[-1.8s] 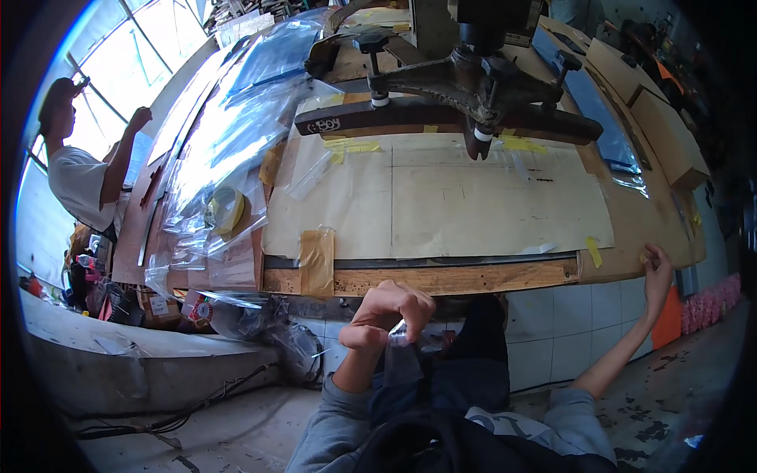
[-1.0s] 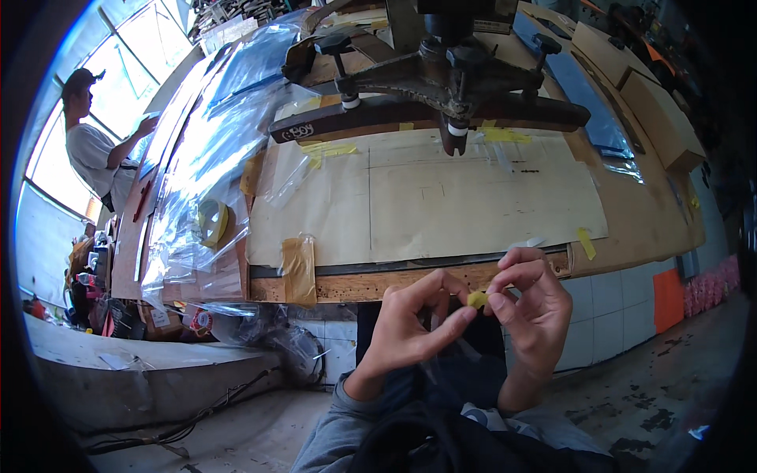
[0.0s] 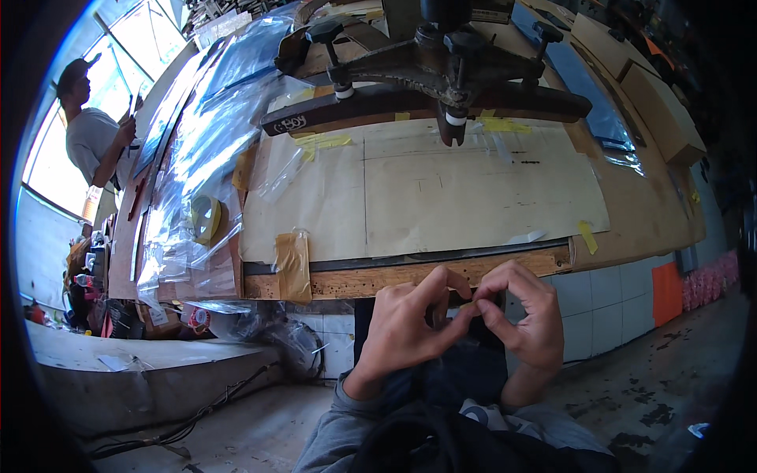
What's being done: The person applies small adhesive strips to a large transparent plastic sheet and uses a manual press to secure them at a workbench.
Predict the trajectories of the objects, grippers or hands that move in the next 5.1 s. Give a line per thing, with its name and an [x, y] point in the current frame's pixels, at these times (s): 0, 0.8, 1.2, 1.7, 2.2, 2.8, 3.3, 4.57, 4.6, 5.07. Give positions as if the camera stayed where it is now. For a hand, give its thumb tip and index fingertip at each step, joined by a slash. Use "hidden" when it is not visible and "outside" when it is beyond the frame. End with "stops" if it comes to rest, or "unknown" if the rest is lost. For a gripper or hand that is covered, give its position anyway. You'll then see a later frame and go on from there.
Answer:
transparent plastic sheet: [442, 372] hidden hidden hidden hidden [432, 368] [433, 369] [412, 366] [412, 366] [397, 360]
small yellow tape piece: hidden hidden hidden [476, 297] [472, 300] [470, 295] [461, 295] [439, 293] [439, 293] [447, 263]
small yellow tape piece: hidden hidden hidden hidden hidden [389, 238] [385, 232] [363, 230] [363, 230] [353, 212]
left hand: [464, 307]/[457, 296] [471, 308]/[471, 309] [469, 306]/[470, 309] [470, 311]/[460, 304] [461, 310]/[453, 305] [457, 309]/[385, 245] [452, 302]/[380, 244] [427, 298]/[355, 242] [428, 298]/[356, 241] [414, 279]/[345, 228]
right hand: [480, 302]/[484, 294] [483, 302]/[488, 298] [485, 300]/[488, 296] [485, 300]/[485, 299] [478, 298]/[476, 299] [490, 293]/[475, 287] [474, 295]/[466, 289] [468, 292]/[472, 284] [466, 292]/[471, 284] [456, 258]/[459, 251]

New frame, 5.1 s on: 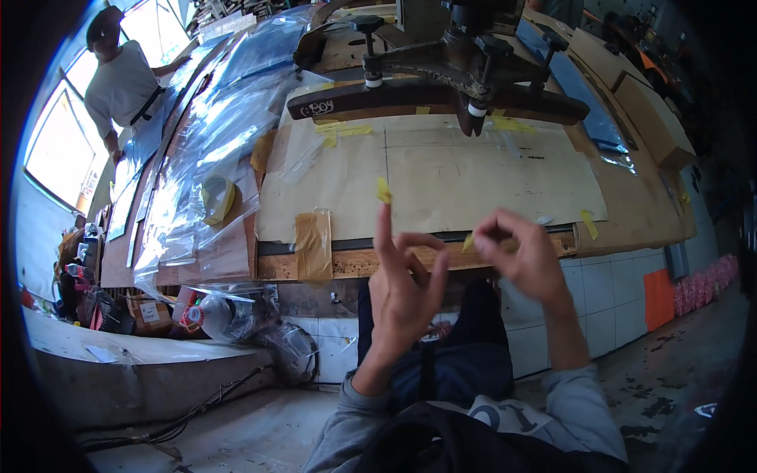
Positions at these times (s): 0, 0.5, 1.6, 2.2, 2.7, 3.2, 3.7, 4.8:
transparent plastic sheet: [423, 337] [405, 299] [413, 209] [411, 216] [405, 224] [359, 227] [403, 360] [460, 341]
small yellow tape piece: [468, 242] [454, 123] hidden hidden hidden hidden hidden hidden
small yellow tape piece: [383, 189] [379, 167] hidden hidden hidden [393, 90] [385, 275] hidden
left hand: [437, 258]/[376, 202] [415, 228]/[371, 179] [430, 161]/[453, 144] [434, 165]/[457, 141] [416, 164]/[447, 143] [356, 146]/[371, 97] [387, 330]/[371, 278] [448, 274]/[446, 254]
right hand: [478, 236]/[479, 232] [471, 122]/[462, 127] [474, 121]/[461, 120] [487, 127]/[478, 133] [479, 147]/[479, 145] [478, 145]/[462, 128] [477, 161]/[472, 157] [589, 302]/[590, 292]

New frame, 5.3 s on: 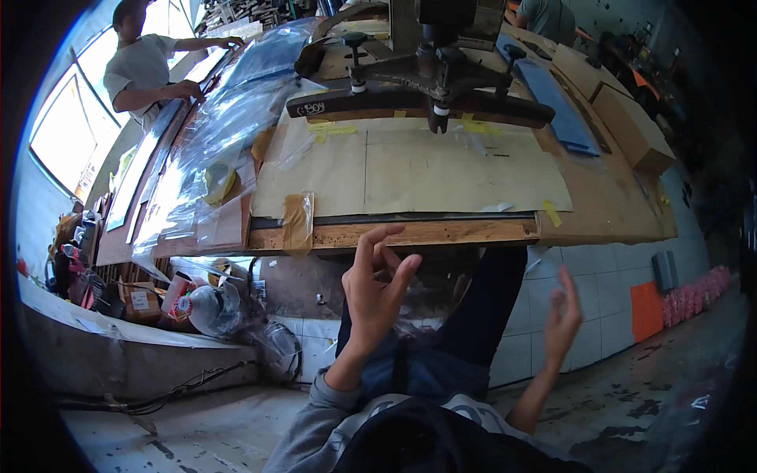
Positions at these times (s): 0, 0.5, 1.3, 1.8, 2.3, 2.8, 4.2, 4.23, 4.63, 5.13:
transparent plastic sheet: [423, 313] [428, 277] [436, 221] [434, 236] [436, 232] [439, 235] [429, 234] [428, 233] [430, 239] [429, 242]
left hand: [410, 254]/[393, 229] [388, 222]/[347, 188] [433, 233]/[432, 207] [432, 217]/[434, 200] [430, 215]/[432, 199] [424, 211]/[428, 198] [429, 225]/[426, 204] stops
right hand: [555, 289]/[560, 271] [474, 259]/[475, 239] [458, 140]/[461, 143] [445, 144]/[454, 142] [427, 159]/[447, 136] unknown

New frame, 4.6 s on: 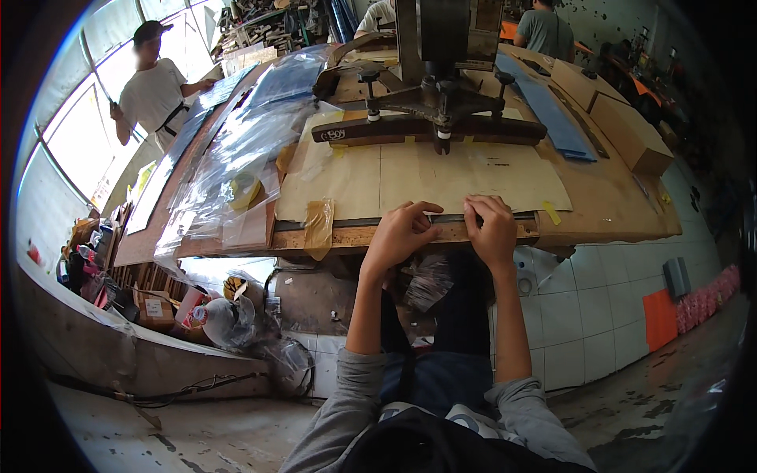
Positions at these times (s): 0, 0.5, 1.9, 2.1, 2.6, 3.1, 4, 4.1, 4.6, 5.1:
transparent plastic sheet: [440, 242] [439, 246] [443, 234] [439, 251] [459, 244] [454, 244] [444, 232] [443, 234] [444, 238] [443, 241]
left hand: [440, 230]/[437, 210] [438, 231]/[437, 211] [434, 227]/[438, 207] [432, 235]/[441, 216] [432, 266]/[448, 242] [435, 249]/[448, 227] [432, 212]/[431, 196] stops
right hand: [469, 205]/[468, 202] [469, 206]/[468, 202] [472, 202]/[468, 197] [474, 189]/[471, 183] [467, 167]/[465, 154] [459, 190]/[457, 176] [451, 172]/[455, 162] stops

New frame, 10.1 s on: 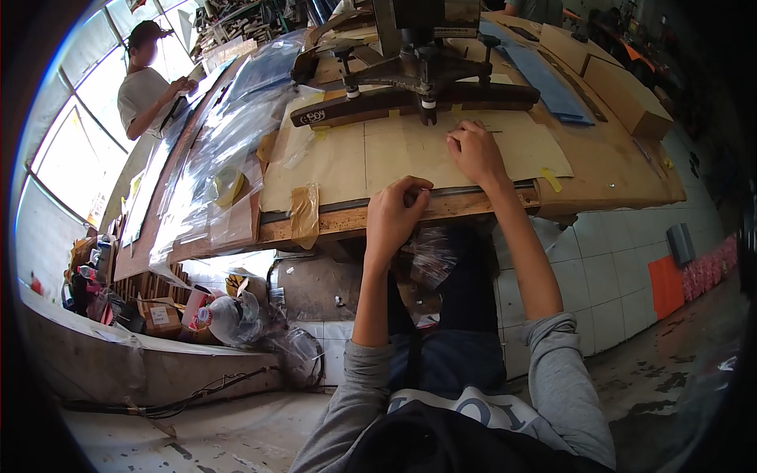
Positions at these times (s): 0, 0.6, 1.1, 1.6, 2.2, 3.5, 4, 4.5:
transparent plastic sheet: [439, 219] [441, 218] [442, 212] [442, 224] [438, 194] [559, 345] [570, 342] [442, 203]
left hand: [426, 194]/[424, 185] [428, 197]/[429, 189] [416, 184]/[423, 179] [408, 270]/[417, 265] [400, 273]/[409, 260] [447, 310]/[454, 285] [456, 286]/[452, 272] [411, 210]/[411, 149]
right hand: [450, 139]/[450, 141] [459, 132]/[460, 133] [463, 129]/[463, 130] [450, 143]/[451, 129] [462, 106]/[463, 113] unknown

